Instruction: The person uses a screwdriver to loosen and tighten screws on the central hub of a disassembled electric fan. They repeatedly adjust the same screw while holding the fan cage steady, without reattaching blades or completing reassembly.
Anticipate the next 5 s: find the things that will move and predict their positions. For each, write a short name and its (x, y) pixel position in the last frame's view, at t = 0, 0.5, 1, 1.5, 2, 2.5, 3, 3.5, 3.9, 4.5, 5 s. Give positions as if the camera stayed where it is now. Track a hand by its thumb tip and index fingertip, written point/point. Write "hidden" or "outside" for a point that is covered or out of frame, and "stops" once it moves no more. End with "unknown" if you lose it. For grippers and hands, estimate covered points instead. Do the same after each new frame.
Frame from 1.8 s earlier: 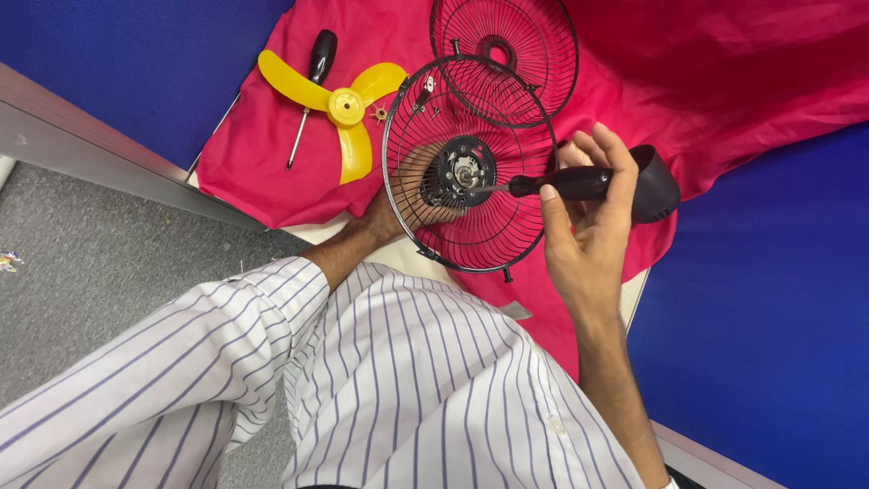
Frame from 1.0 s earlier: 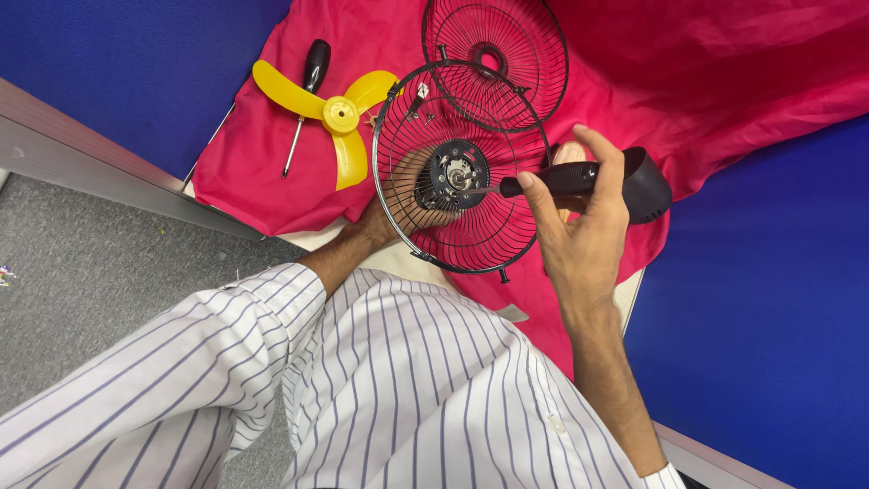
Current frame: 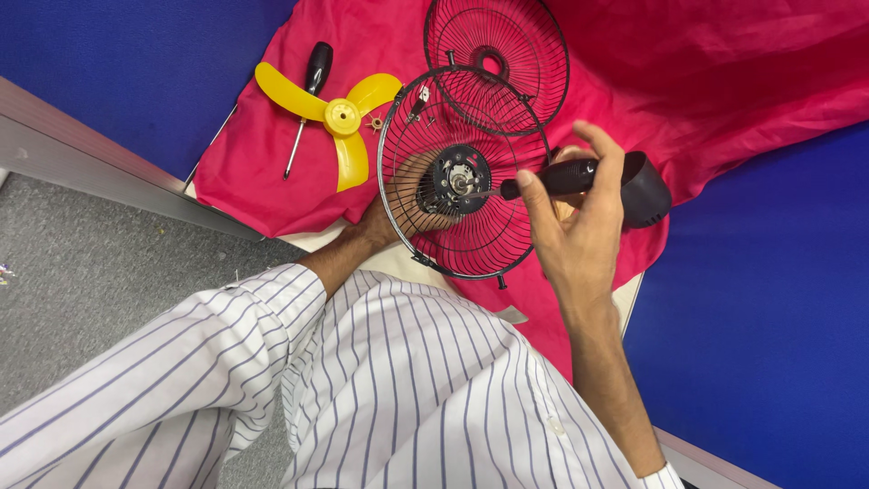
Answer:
right hand: (519, 179)/(572, 128) (527, 176)/(573, 126) (526, 174)/(582, 121) (514, 176)/(553, 142) (527, 174)/(583, 121) (530, 170)/(569, 132) (530, 168)/(580, 109) (536, 179)/(582, 123) (534, 172)/(578, 123) (524, 170)/(554, 124) (518, 174)/(558, 109)

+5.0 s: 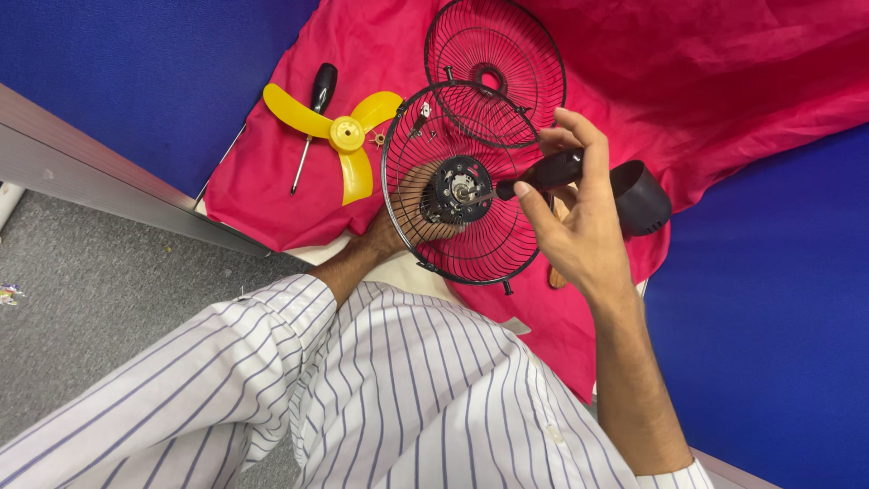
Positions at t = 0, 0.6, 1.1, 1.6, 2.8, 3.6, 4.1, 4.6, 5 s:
black-handled screwdriver: (531, 179) (540, 173) (534, 176) (535, 174) (534, 184) (536, 188) (532, 188) (578, 200) (579, 261)
right hand: (519, 184)/(556, 121) (525, 177)/(571, 120) (523, 170)/(574, 98) (521, 173)/(557, 128) (523, 186)/(561, 128) (522, 183)/(565, 132) (523, 189)/(554, 140) (587, 189)/(660, 141) (570, 209)/(592, 195)

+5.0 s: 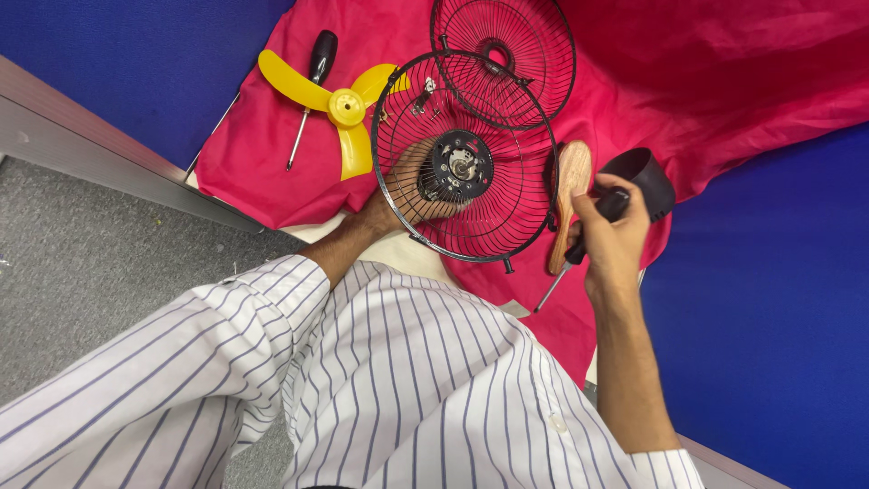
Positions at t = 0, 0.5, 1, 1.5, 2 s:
black-handled screwdriver: (581, 246) (547, 264) stops
left hand: (461, 213)/(444, 141) (461, 212)/(461, 147) (463, 202)/(468, 150) (466, 207)/(461, 144) (467, 203)/(453, 139)
right hand: (576, 191)/(600, 178) (532, 212)/(535, 206) stops

